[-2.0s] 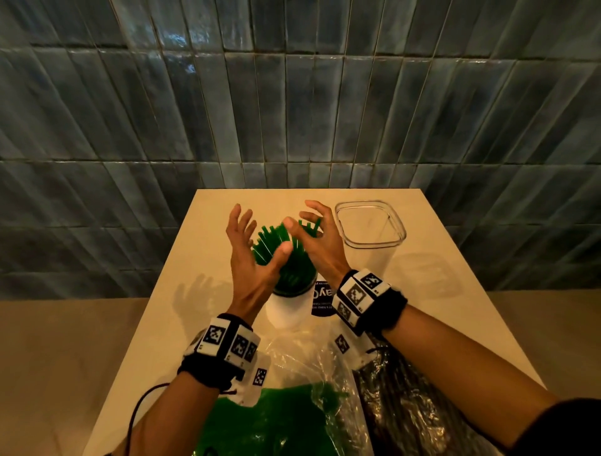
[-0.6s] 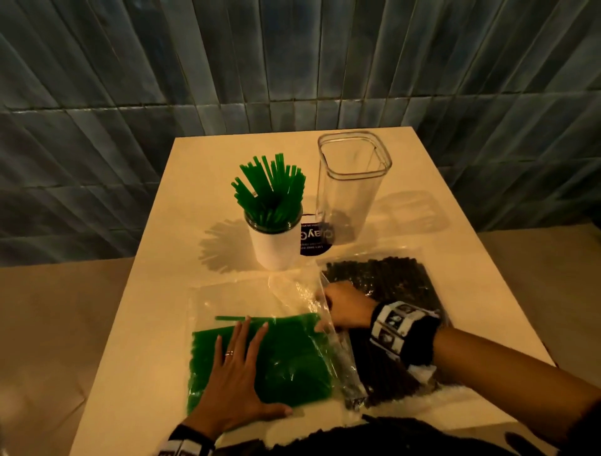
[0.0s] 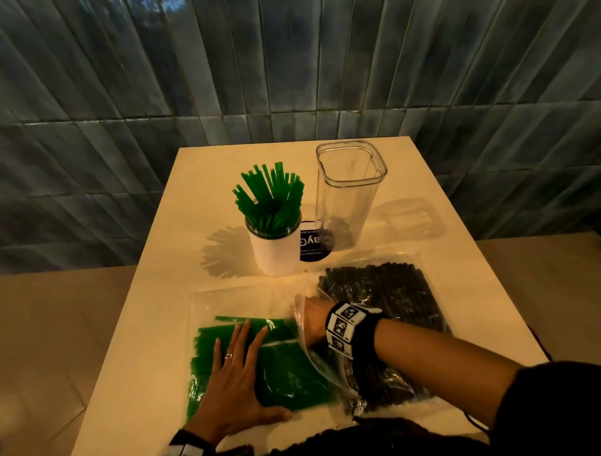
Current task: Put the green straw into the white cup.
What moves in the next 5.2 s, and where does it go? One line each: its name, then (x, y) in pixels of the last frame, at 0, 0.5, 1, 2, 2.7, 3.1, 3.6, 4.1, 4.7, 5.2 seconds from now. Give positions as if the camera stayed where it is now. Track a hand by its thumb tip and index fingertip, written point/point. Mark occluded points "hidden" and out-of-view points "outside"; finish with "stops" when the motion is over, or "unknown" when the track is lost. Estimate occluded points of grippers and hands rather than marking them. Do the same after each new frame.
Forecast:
bunch of green straws: (270, 199) (270, 199) (270, 199) (270, 199) (270, 199) (262, 200) (259, 197) (273, 195) (270, 194) (274, 203)
bunch of green straws: (268, 329) (289, 314) (398, 258) (314, 239) (309, 154) (299, 142) (291, 173) hidden hidden hidden
left hand: (298, 413)/(268, 332) (293, 390)/(258, 307) (304, 371)/(265, 296) (316, 268)/(301, 288) (310, 262)/(236, 209) (295, 245)/(239, 207) (302, 230)/(245, 190) (302, 214)/(267, 184) (293, 205)/(271, 184) (300, 217)/(259, 189)
right hand: (302, 345)/(299, 321) (319, 321)/(323, 302) (434, 265)/(439, 250) (318, 236)/(318, 185) (290, 139)/(286, 160) (278, 127)/(273, 149) (258, 191)/(273, 173) (278, 141)/(276, 144) (278, 162)/(261, 151) (265, 183)/(260, 170)

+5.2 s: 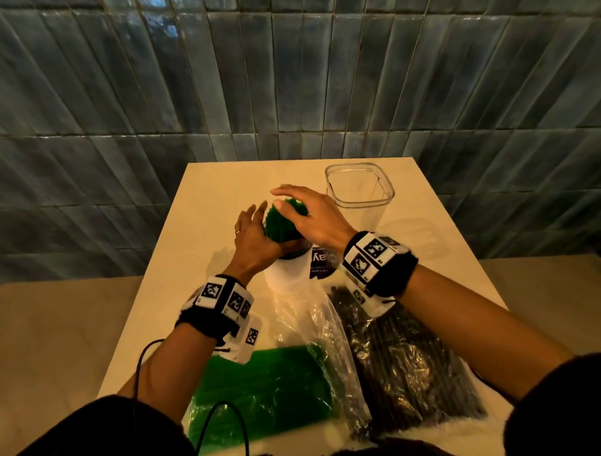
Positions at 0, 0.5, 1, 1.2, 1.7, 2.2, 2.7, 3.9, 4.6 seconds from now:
bunch of green straws: hidden hidden hidden hidden (264, 357) (308, 335) (389, 271) (351, 189) (306, 159)
left hand: (309, 236)/(268, 206) (287, 430)/(244, 336) (291, 433)/(250, 347) (291, 432)/(250, 347) (291, 436)/(256, 342) (294, 418)/(252, 331) (315, 369)/(271, 285) (327, 284)/(268, 224) (308, 256)/(259, 219)
right hand: (277, 202)/(271, 189) (341, 327)/(329, 324) (297, 359)/(313, 356) (309, 364)/(301, 351) (304, 365)/(302, 350) (358, 327)/(347, 318) (448, 272)/(424, 259) (322, 179)/(321, 200) (278, 153)/(279, 168)

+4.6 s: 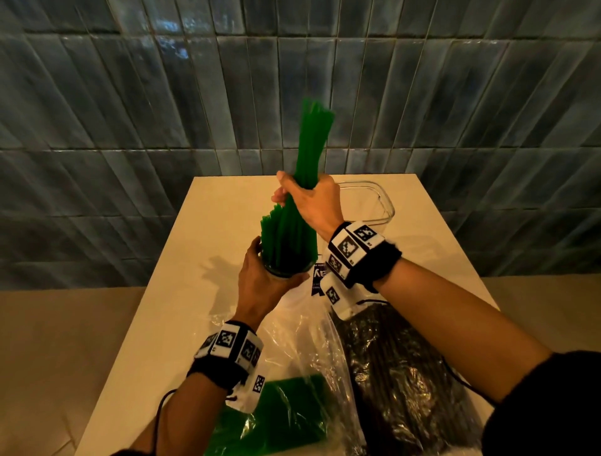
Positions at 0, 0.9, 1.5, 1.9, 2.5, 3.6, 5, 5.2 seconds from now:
bunch of green straws: (278, 238) (281, 235) (281, 239) (279, 235) (291, 244) stops
bunch of green straws: (306, 179) (299, 214) hidden hidden hidden hidden hidden hidden
bunch of green straws: hidden hidden hidden hidden hidden (268, 390) (358, 328) (335, 319)
left hand: (308, 274)/(260, 236) (316, 258)/(269, 220) (313, 257)/(280, 225) (305, 252)/(287, 231) (292, 434)/(252, 344) outside/(259, 366) (349, 355)/(334, 289) (327, 338)/(322, 317)
right hand: (279, 173)/(279, 188) (264, 221)/(294, 176) (277, 212)/(272, 202) (260, 239)/(264, 213) (361, 300)/(354, 290) (310, 401)/(308, 383) (421, 326)/(406, 314) (387, 318)/(374, 308)

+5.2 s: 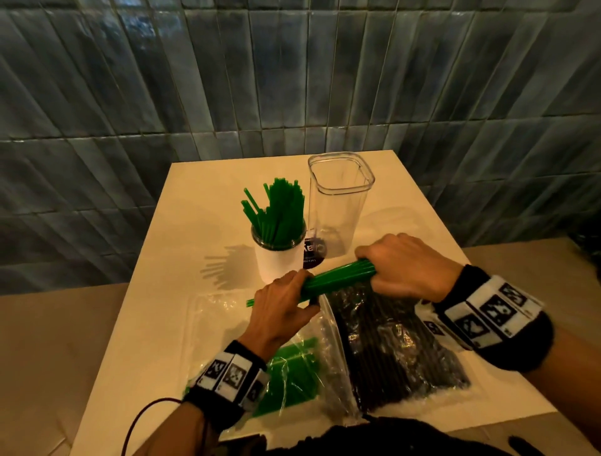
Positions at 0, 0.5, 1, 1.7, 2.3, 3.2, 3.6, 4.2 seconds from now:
bunch of green straws: (278, 213) (278, 213) (278, 213) (278, 213) (266, 218) (269, 207) (267, 210) (277, 216)
bunch of green straws: (324, 281) (321, 279) (323, 252) (322, 197) (293, 164) hidden hidden hidden
left hand: (318, 301)/(312, 282) (308, 304)/(298, 294) (316, 282)/(309, 292) (300, 263)/(230, 214) (295, 259)/(246, 215) (295, 222)/(252, 189) (292, 225)/(265, 204) (264, 309)/(221, 264)
right hand: (372, 274)/(360, 267) (325, 285)/(312, 252) (298, 273)/(290, 235) (289, 189)/(288, 210) (264, 149)/(267, 171) (279, 154)/(298, 118) (262, 194)/(263, 172) (343, 262)/(334, 258)

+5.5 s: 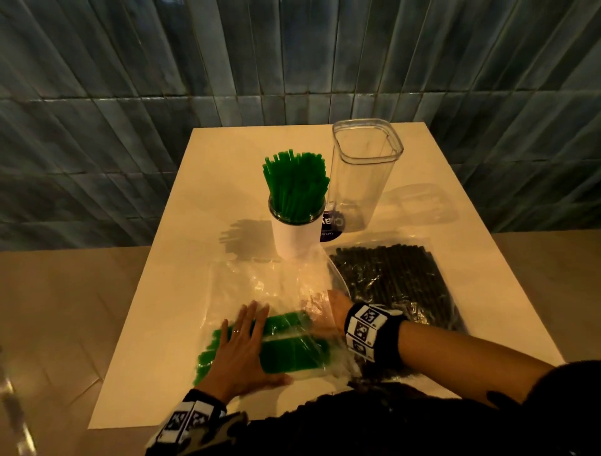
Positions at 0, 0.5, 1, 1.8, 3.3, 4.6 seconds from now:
bunch of green straws: (297, 186) (297, 186) (297, 186) (297, 186) (286, 177) (288, 182)
bunch of green straws: (277, 324) (393, 263) (354, 247) (373, 214) (352, 140) hidden
left hand: (294, 380)/(260, 302) (294, 381)/(267, 301) (326, 260)/(325, 244) (313, 211)/(242, 168) (298, 195)/(288, 178) (318, 197)/(288, 171)
right hand: (313, 323)/(314, 308) (449, 265)/(441, 267) (389, 248)/(378, 240) (338, 220)/(328, 210) (325, 124)/(315, 150) (285, 135)/(285, 124)

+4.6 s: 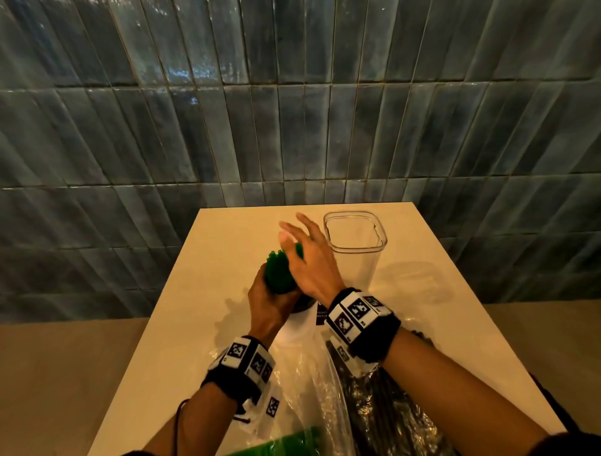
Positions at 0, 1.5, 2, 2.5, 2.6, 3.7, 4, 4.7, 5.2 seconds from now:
bunch of green straws: (280, 446) outside outside (336, 413) (371, 384) (337, 294) (357, 254) (308, 222) (298, 231)
left hand: (311, 286)/(283, 260) outside/(257, 405) outside/(259, 404) outside/(259, 399) outside/(261, 399) (337, 346)/(328, 325) (310, 346)/(252, 278) (309, 310)/(274, 274) (317, 301)/(270, 257)
right hand: (278, 234)/(280, 221) outside/(299, 429) (304, 454)/(302, 434) (388, 396)/(381, 386) (425, 376)/(423, 374) (282, 293)/(297, 324) (334, 226)/(340, 262) (289, 209)/(292, 212) (263, 232)/(315, 179)

